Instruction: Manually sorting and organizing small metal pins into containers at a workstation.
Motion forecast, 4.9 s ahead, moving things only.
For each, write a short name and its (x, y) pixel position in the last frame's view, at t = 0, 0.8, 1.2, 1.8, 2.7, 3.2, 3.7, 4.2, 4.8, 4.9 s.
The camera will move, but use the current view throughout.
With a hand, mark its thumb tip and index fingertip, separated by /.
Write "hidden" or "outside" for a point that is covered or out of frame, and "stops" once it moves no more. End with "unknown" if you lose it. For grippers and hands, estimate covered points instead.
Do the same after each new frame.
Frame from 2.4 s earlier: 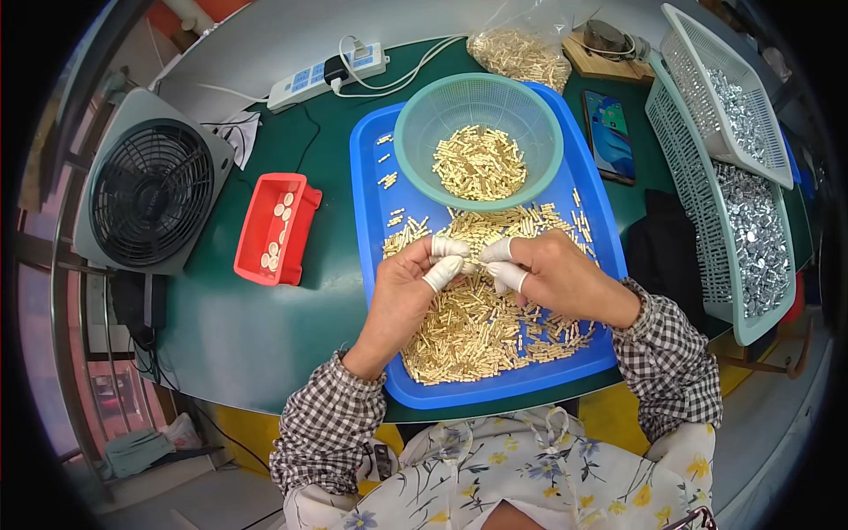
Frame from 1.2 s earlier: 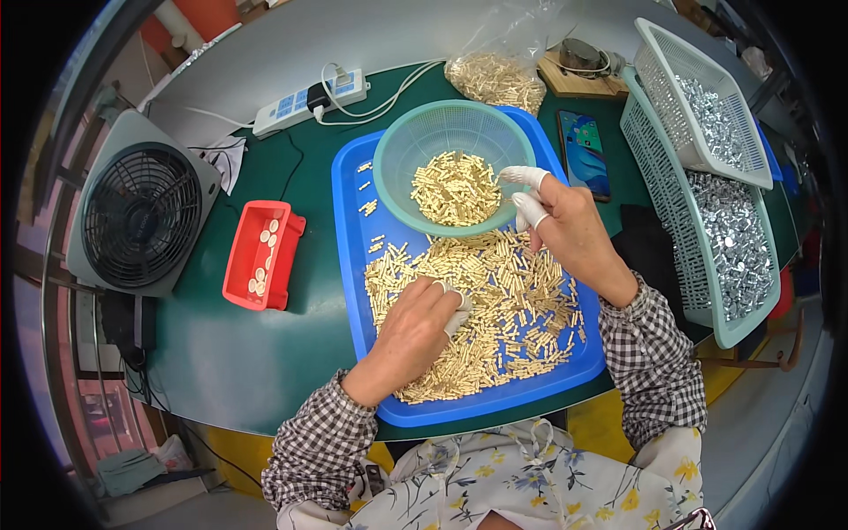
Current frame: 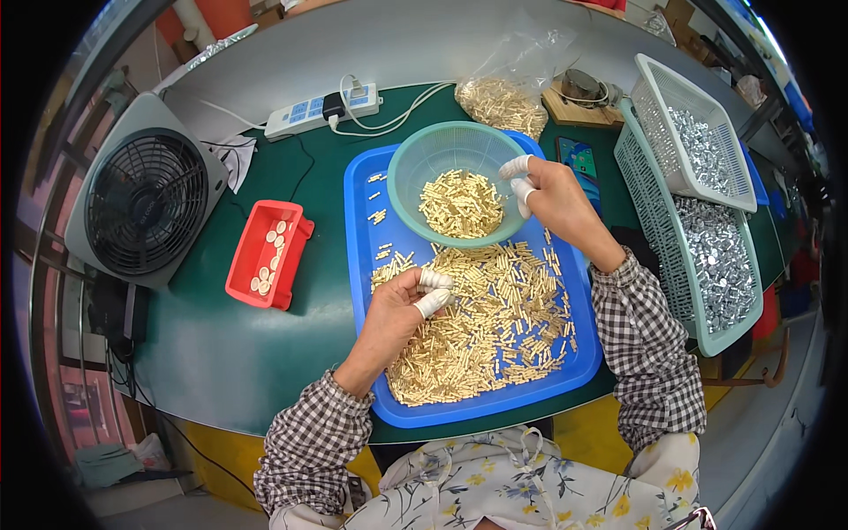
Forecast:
thin metal needle tool: (505, 180) (531, 217) (516, 221) (510, 250) (462, 289) (466, 299) (512, 262) (545, 262) (528, 275) (525, 276)
small bunch of brass pins: (447, 290) (446, 292) (446, 293) (431, 298) (437, 282) (457, 297) (490, 291) (515, 283) (502, 271) (502, 270)
right hand: (514, 185)/(500, 177) (541, 230)/(536, 225) (533, 238)/(524, 218) (529, 273)/(511, 237) (481, 304)/(468, 288) (483, 308)/(471, 295) (525, 283)/(510, 250) (561, 278)/(544, 257) (546, 293)/(530, 274) (543, 295)/(527, 275)

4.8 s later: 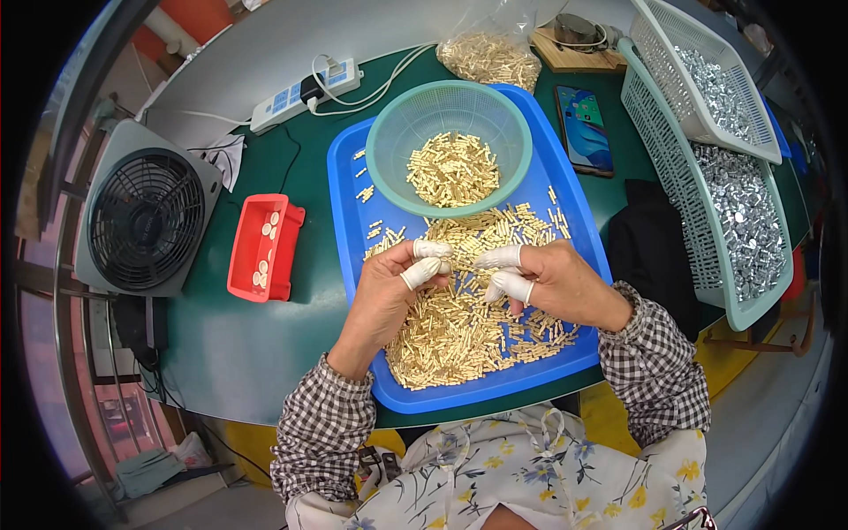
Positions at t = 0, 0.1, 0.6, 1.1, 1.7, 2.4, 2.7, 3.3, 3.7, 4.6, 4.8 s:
thin metal needle tool: (473, 266) (470, 267) (465, 269) (465, 270) (469, 269) (460, 273) (449, 280) (456, 285) (489, 228) (513, 176) (531, 193)
small bunch of brass pins: (445, 261) (445, 261) (446, 268) (446, 269) (442, 260) (441, 268) (431, 272) (436, 282) (438, 293) (469, 243) (484, 264)
left hand: (435, 264)/(442, 251) (435, 264)/(442, 251) (443, 268)/(447, 256) (434, 268)/(441, 257) (434, 261)/(439, 257) (432, 270)/(437, 265) (422, 275)/(429, 271) (423, 287)/(430, 279) (433, 303)/(439, 272) (463, 259)/(462, 241) (478, 277)/(479, 261)
right hand: (498, 289)/(477, 263) (495, 290)/(475, 265) (495, 282)/(477, 264) (492, 282)/(475, 263) (499, 292)/(486, 270) (489, 306)/(473, 278) (476, 304)/(462, 281) (466, 299)/(449, 280) (512, 229)/(491, 213) (530, 183)/(518, 185) (548, 204)/(535, 207)

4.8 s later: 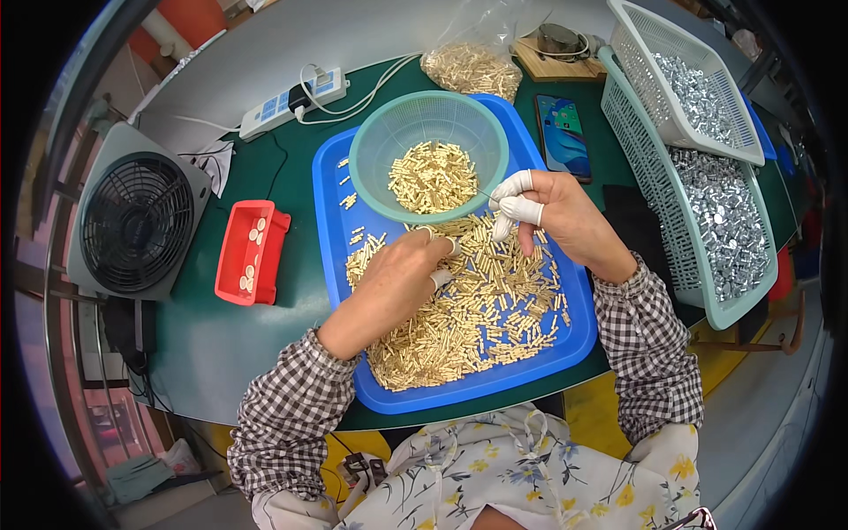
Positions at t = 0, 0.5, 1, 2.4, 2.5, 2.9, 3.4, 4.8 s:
thin metal needle tool: (488, 196) (499, 222) (485, 232) (429, 260) (429, 261) (432, 274) (420, 265) (424, 275)
small bunch of brass pins: (449, 262) (468, 268) (452, 265) (412, 264) (413, 264) (426, 279) (400, 264) (409, 277)
left hand: (443, 275)/(445, 260) (455, 283)/(460, 273) (443, 279)/(444, 270) (403, 268)/(412, 261) (404, 271)/(412, 263) (417, 286)/(423, 274) (393, 270)/(401, 258) (403, 281)/(397, 244)
right hand: (503, 206)/(492, 209) (512, 226)/(501, 228) (502, 236)/(491, 238) (458, 278)/(438, 262) (459, 281)/(439, 263) (453, 293)/(437, 275) (444, 296)/(432, 275) (443, 282)/(425, 263)

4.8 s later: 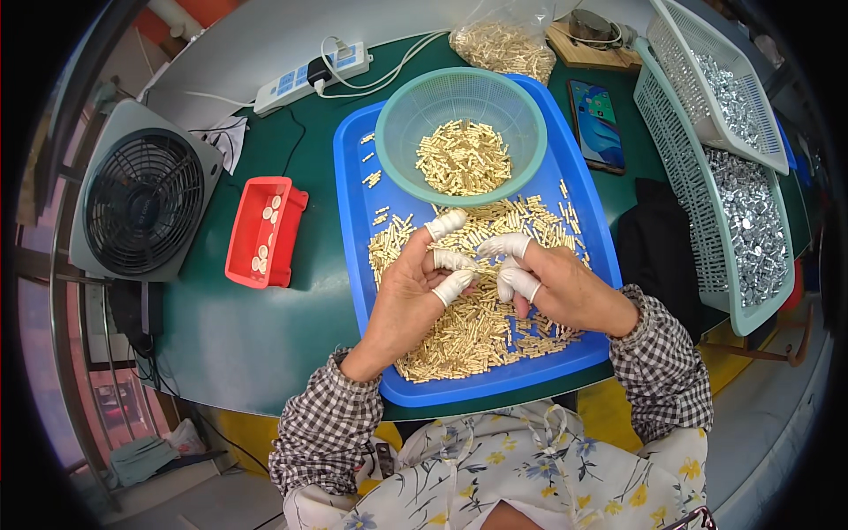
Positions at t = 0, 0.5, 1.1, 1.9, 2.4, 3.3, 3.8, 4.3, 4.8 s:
thin metal needle tool: (488, 268) (526, 224) (526, 233) (496, 126) (445, 252) (459, 265) (495, 242) (491, 240) (487, 242)
small bunch of brass pins: (472, 269) (507, 270) (506, 262) (440, 251) (406, 248) (449, 265) (492, 277) (485, 273) (473, 270)
left hand: (465, 274)/(458, 229) (502, 288)/(503, 271) (504, 278)/(500, 265) (431, 254)/(440, 246) (395, 251)/(408, 240) (443, 268)/(434, 227) (480, 297)/(484, 281) (468, 298)/(474, 288) (458, 292)/(465, 280)
right hand: (511, 277)/(489, 253) (548, 239)/(526, 219) (547, 247)/(523, 233) (524, 141)/(502, 117) (471, 263)/(452, 247) (478, 278)/(462, 258) (516, 252)/(500, 236) (511, 250)/(494, 236) (506, 253)/(490, 239)

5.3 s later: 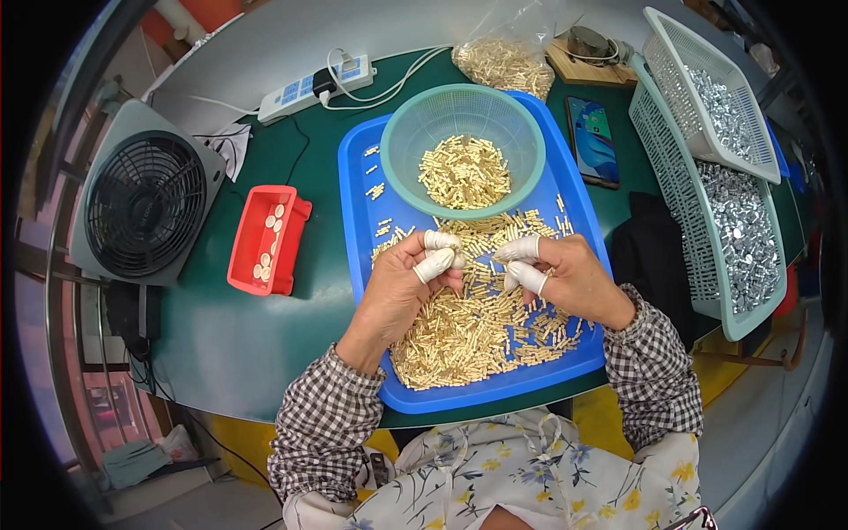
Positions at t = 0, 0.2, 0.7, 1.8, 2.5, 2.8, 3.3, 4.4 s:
thin metal needle tool: (494, 261) (494, 261) (492, 265) (493, 266) (482, 172) (466, 244) (468, 258) (508, 245)
small bunch of brass pins: (456, 253) (457, 253) (465, 258) (469, 260) (432, 274) (429, 264) (435, 255) (488, 272)
left hand: (447, 253)/(454, 246) (448, 254)/(457, 244) (458, 261)/(466, 251) (460, 260)/(465, 248) (424, 278)/(433, 266) (421, 268)/(432, 254) (424, 258)/(437, 245) (486, 291)/(483, 261)
right hand: (515, 271)/(497, 259) (514, 269)/(496, 256) (515, 274)/(497, 260) (512, 274)/(497, 264) (511, 195)/(489, 170) (497, 253)/(476, 230) (490, 267)/(475, 254) (522, 261)/(508, 246)

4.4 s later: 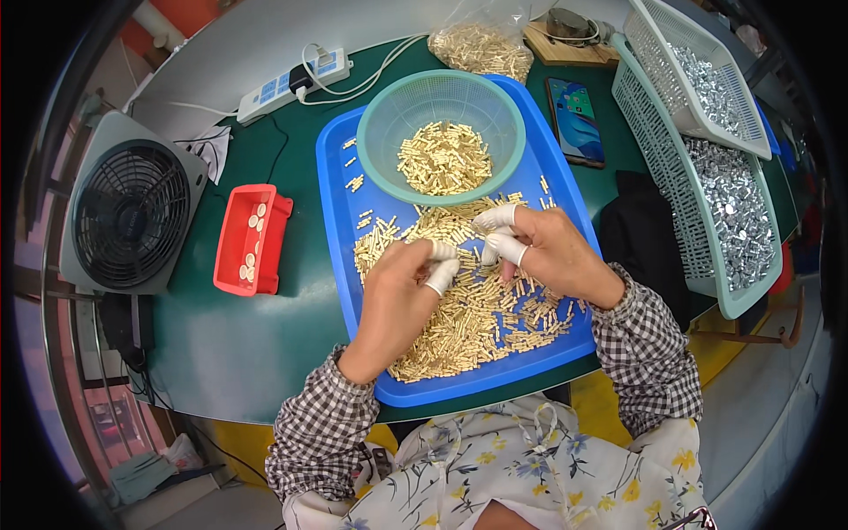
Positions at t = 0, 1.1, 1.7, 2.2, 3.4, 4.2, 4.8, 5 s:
thin metal needle tool: (476, 229) (491, 223) (478, 221) (470, 249) (470, 251) (465, 256) (447, 153) (438, 150)
small bunch of brass pins: (456, 260) (492, 306) (478, 287) (431, 245) (444, 246) (449, 252) (403, 270) (392, 267)
left hand: (455, 281)/(450, 249) (474, 317)/(486, 304) (466, 298)/(471, 281) (422, 251)/(425, 234) (437, 255)/(434, 237) (444, 261)/(442, 239) (399, 278)/(408, 260) (383, 274)/(392, 257)
right hand: (492, 246)/(476, 230) (507, 235)/(491, 223) (496, 235)/(479, 221) (493, 263)/(472, 243) (495, 271)/(479, 250) (489, 264)/(463, 255) (472, 169)/(449, 151) (460, 173)/(439, 148)

